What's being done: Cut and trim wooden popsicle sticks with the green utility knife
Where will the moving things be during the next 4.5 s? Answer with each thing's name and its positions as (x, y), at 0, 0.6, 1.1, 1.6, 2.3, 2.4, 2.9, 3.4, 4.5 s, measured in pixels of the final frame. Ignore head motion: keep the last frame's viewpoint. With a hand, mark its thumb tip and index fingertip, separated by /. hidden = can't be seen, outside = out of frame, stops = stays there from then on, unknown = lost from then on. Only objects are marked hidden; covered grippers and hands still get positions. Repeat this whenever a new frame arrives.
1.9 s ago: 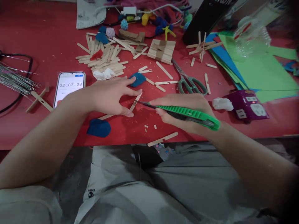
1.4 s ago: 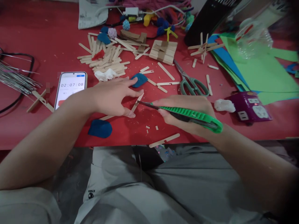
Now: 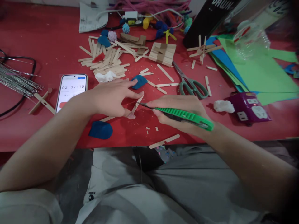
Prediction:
green utility knife: (179, 114) (188, 113) (185, 113) (185, 114) (184, 114) (184, 113) (183, 112) (188, 100) (178, 112)
right hand: (156, 115)/(148, 112) (163, 111)/(153, 109) (162, 113)/(154, 109) (161, 113)/(152, 111) (160, 115)/(153, 109) (161, 114)/(153, 107) (166, 108)/(158, 103) (205, 97)/(173, 91) (172, 114)/(159, 106)

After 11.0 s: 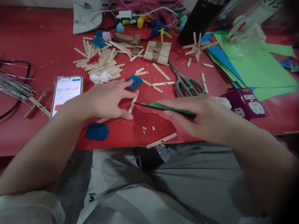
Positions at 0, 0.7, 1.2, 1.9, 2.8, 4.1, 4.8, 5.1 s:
right hand: (167, 113)/(152, 105) (168, 112)/(154, 103) (167, 111)/(154, 104) (167, 111)/(153, 104) (166, 114)/(150, 109) (167, 116)/(151, 110) (166, 118)/(152, 113) (166, 117)/(151, 113)

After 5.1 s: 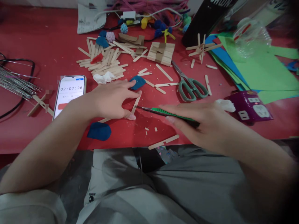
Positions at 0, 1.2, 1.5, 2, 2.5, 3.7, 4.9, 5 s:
green utility knife: (178, 116) (178, 115) (178, 115) (179, 116) (177, 115) (175, 117) (176, 113) (183, 111)
right hand: (170, 118)/(155, 114) (171, 117)/(154, 110) (171, 116)/(154, 110) (170, 117)/(154, 111) (169, 116)/(154, 110) (167, 118)/(153, 114) (171, 115)/(156, 111) (176, 115)/(162, 108)

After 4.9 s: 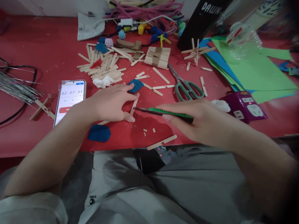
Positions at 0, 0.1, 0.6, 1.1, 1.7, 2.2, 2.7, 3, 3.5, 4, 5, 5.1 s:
green utility knife: (173, 114) (179, 113) (175, 107) (165, 106) (171, 102) (165, 102) hidden hidden hidden hidden hidden hidden
notched wooden popsicle stick: (134, 106) (134, 107) (133, 103) (130, 97) (125, 94) (141, 101) (144, 101) (149, 101) (147, 101) (143, 96) (150, 103) (150, 103)
left hand: (134, 120)/(139, 98) (134, 120)/(139, 97) (135, 119)/(136, 95) (132, 113)/(129, 84) (122, 82)/(118, 79) (134, 87)/(123, 86) (150, 94)/(138, 92) (161, 96)/(144, 92) (159, 97)/(142, 94) (150, 84)/(134, 85) (165, 90)/(142, 103) (165, 92)/(142, 103)
right hand: (168, 117)/(154, 113) (173, 116)/(160, 110) (170, 110)/(160, 104) (165, 111)/(160, 109) (170, 107)/(166, 109) (158, 103)/(154, 96) (148, 105)/(147, 113) (151, 106)/(152, 115) (149, 109)/(146, 108) (151, 105)/(145, 106) (152, 104)/(155, 115) (151, 105)/(155, 116)

